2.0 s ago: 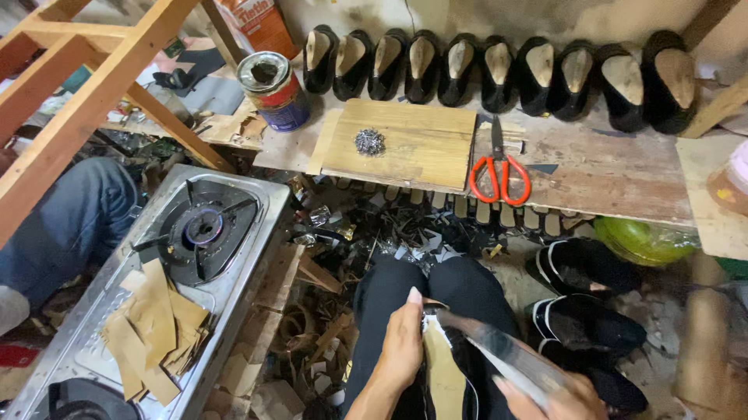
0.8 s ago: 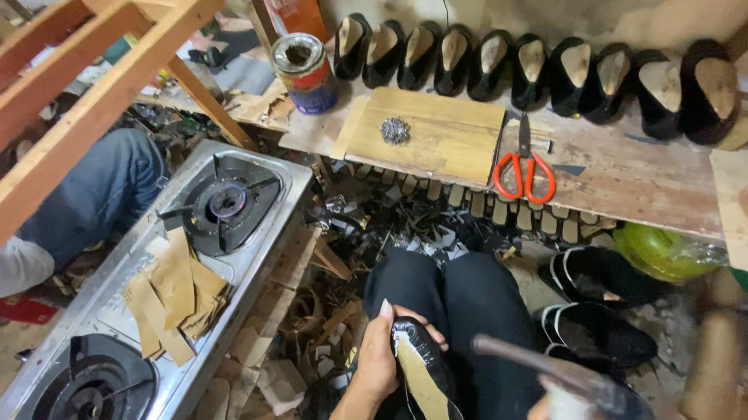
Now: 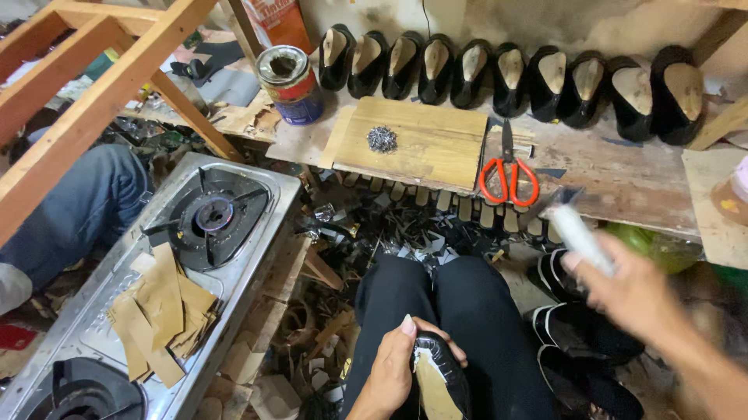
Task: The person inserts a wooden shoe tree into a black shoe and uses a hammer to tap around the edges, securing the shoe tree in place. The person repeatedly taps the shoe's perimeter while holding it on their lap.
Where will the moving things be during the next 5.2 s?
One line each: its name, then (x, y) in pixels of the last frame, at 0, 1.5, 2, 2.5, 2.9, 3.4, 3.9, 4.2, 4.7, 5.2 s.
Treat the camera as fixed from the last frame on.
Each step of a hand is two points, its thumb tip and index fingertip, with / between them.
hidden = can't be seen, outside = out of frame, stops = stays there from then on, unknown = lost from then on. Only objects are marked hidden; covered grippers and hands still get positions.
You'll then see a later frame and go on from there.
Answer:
black shoe on a wooden last: (437, 383) (446, 363) (486, 389) (489, 393) (490, 393) (480, 389) (468, 381) stops
hammer with white-wrapped handle: (576, 233) (625, 217) stops
left hand: (407, 317)/(443, 340) (358, 288)/(399, 281) (479, 419)/(474, 344) (474, 394)/(475, 334) (479, 392)/(483, 334) (472, 384)/(469, 326) (460, 374)/(454, 320) (461, 373)/(453, 317) (456, 378)/(452, 320) (462, 378)/(458, 322)
right hand: (570, 272)/(581, 243) (491, 399)/(513, 336) (493, 389)/(490, 332) (513, 384)/(500, 339) (523, 373)/(508, 344) (510, 365)/(503, 339) (497, 355)/(486, 326) (498, 353)/(486, 322) (486, 345)/(481, 326) (497, 350)/(487, 324)

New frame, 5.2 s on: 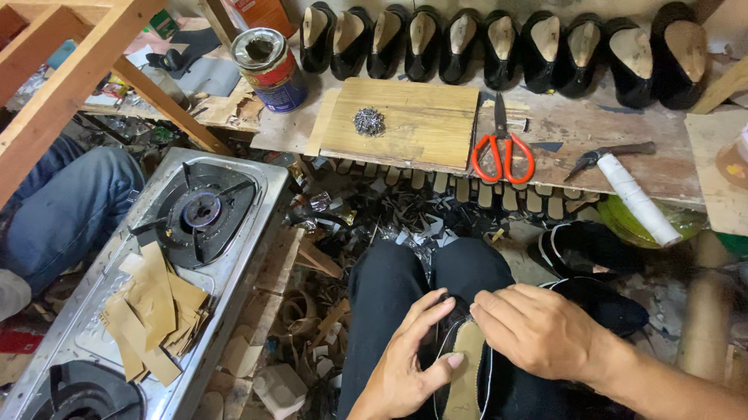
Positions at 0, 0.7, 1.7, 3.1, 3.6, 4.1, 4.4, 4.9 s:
black shoe on a wooden last: (464, 366) (468, 364) (462, 359) (464, 362) (468, 365) (452, 370) (445, 365) (423, 356)
left hand: (457, 361)/(453, 305) (464, 355)/(462, 298) (457, 350)/(457, 299) (455, 314)/(460, 302) (460, 323)/(466, 308) (449, 335)/(448, 300) (433, 331)/(438, 300) (417, 333)/(401, 283)
right hand: (493, 332)/(481, 306) (500, 327)/(477, 301) (491, 316)/(479, 298) (499, 325)/(481, 304) (500, 284)/(488, 263) (477, 328)/(466, 307) (470, 336)/(463, 307) (497, 405)/(494, 388)

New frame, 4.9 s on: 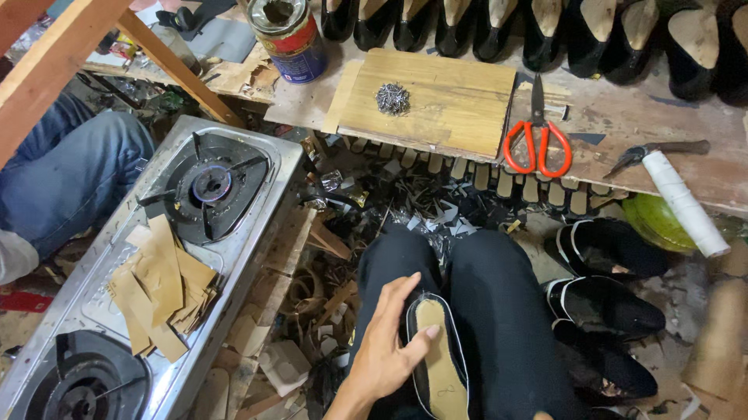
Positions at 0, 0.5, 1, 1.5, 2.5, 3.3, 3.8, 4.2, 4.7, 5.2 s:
black shoe on a wooden last: (439, 356) (470, 369) (476, 370) (473, 362) (446, 320) (444, 302) (448, 329) (468, 352) (465, 367) (485, 376)
pincers with white-wrapped handles: hidden (529, 387) (515, 346) (521, 338) (442, 117) (466, 90) (473, 103) stops
left hand: (435, 332)/(419, 278) (470, 359)/(459, 294) (474, 357)/(464, 295) (471, 350)/(462, 289) (452, 323)/(447, 273) (447, 281)/(456, 261) (440, 317)/(437, 275) (452, 325)/(453, 284) (468, 352)/(459, 296) (490, 377)/(474, 299)
right hand: (507, 405)/(504, 387) (523, 405)/(514, 392) (510, 364)/(499, 343) (519, 358)/(510, 359) (456, 132)/(457, 130) (462, 102)/(459, 67) (479, 358)/(467, 342) (477, 368)/(491, 330) (493, 376)/(482, 349) (484, 364)/(484, 310)

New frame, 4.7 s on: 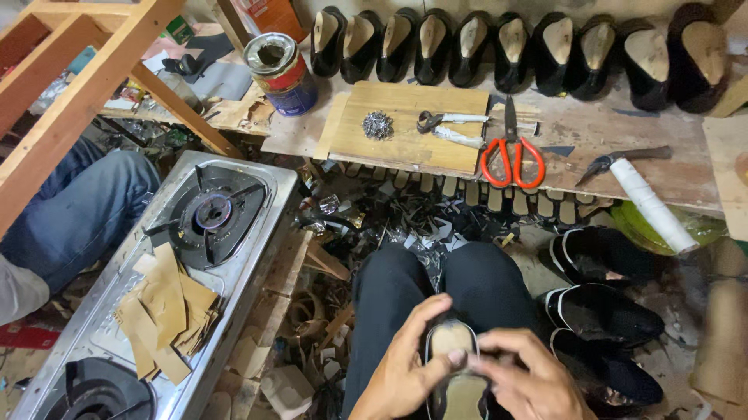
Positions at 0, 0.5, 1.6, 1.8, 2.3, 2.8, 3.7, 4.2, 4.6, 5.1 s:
black shoe on a wooden last: (456, 373) (473, 379) (471, 372) (475, 371) (475, 377) (474, 378) (474, 378) (455, 350) (441, 335) (461, 351)
pincers with white-wrapped handles: (449, 126) (449, 126) (449, 126) (449, 126) (449, 126) (449, 126) (449, 126) (449, 126) (445, 115) (524, 350)
left hand: (456, 356)/(446, 304) (475, 378)/(457, 304) (458, 368)/(446, 296) (480, 384)/(452, 300) (487, 408)/(450, 301) (475, 395)/(454, 301) (480, 373)/(464, 306) (459, 345)/(438, 291) (446, 330)/(420, 289) (463, 350)/(433, 288)
right hand: (485, 382)/(473, 355) (472, 369)/(471, 316) (486, 373)/(488, 386) (487, 373)/(495, 376) (477, 358)/(499, 363) (503, 381)/(507, 368) (490, 347)/(488, 321) (472, 178)/(480, 164) (454, 132)/(447, 114) (526, 374)/(511, 360)

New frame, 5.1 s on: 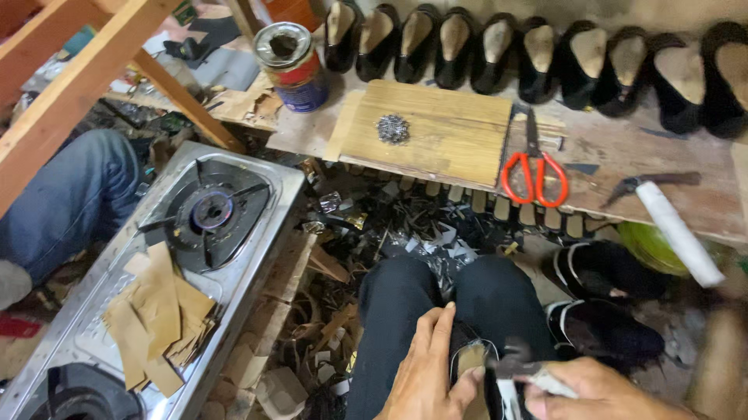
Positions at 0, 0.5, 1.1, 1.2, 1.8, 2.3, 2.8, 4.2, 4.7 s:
black shoe on a wooden last: (472, 376) (500, 395) (455, 345) (460, 318) (463, 311) (469, 310) (468, 310) (466, 312) (463, 315)
pincers with white-wrapped handles: (535, 376) (556, 384) (569, 380) (550, 366) (474, 358) (471, 356) (503, 349) (513, 345) (510, 334)
left hand: (475, 376)/(444, 307) (503, 397)/(475, 319) (427, 341)/(393, 296) (421, 348)/(400, 314) (429, 353)/(438, 313) (449, 330)/(451, 292) (448, 339)/(458, 298) (484, 318)/(471, 278) (473, 322)/(469, 268)
right hand: (536, 401)/(520, 383) (549, 410)/(549, 409) (561, 405)/(539, 368) (539, 393)/(520, 361) (478, 378)/(472, 336) (475, 372)/(474, 347) (504, 363)/(495, 332) (523, 363)/(512, 329) (511, 346)/(521, 340)

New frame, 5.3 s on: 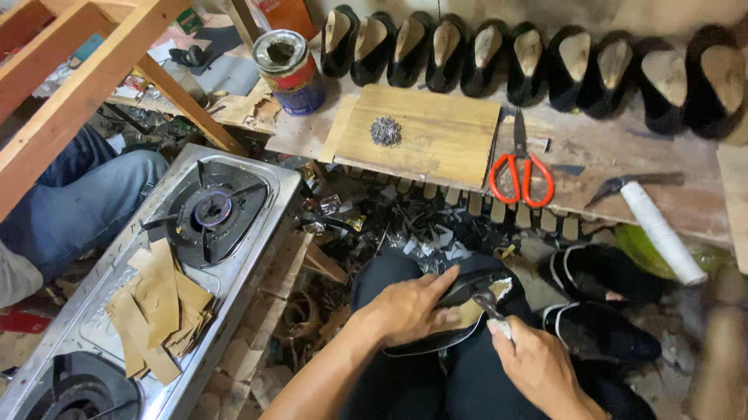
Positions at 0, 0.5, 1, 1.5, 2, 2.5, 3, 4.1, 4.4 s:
black shoe on a wooden last: (450, 308) (438, 308) (441, 309) (441, 307) (470, 286) (444, 306) (451, 310) (444, 296) (446, 295)
pincers with white-wrapped handles: (498, 321) (490, 321) (487, 348) (517, 330) (547, 355) (456, 353) (457, 362) (446, 341) (459, 337)
left hand: (449, 320)/(447, 270) (383, 322)/(389, 296) (383, 328)/(392, 301) (396, 332)/(399, 297) (483, 275)/(473, 242) (393, 337)/(395, 313) (406, 357)/(409, 328) (423, 319)/(428, 294) (427, 322)/(434, 294)
right hand: (499, 332)/(506, 337) (488, 337)/(494, 333) (464, 346)/(471, 338) (500, 332)/(498, 336) (527, 349)/(517, 331) (457, 366)/(445, 358) (470, 389)/(448, 340) (461, 359)/(452, 321) (469, 354)/(460, 319)

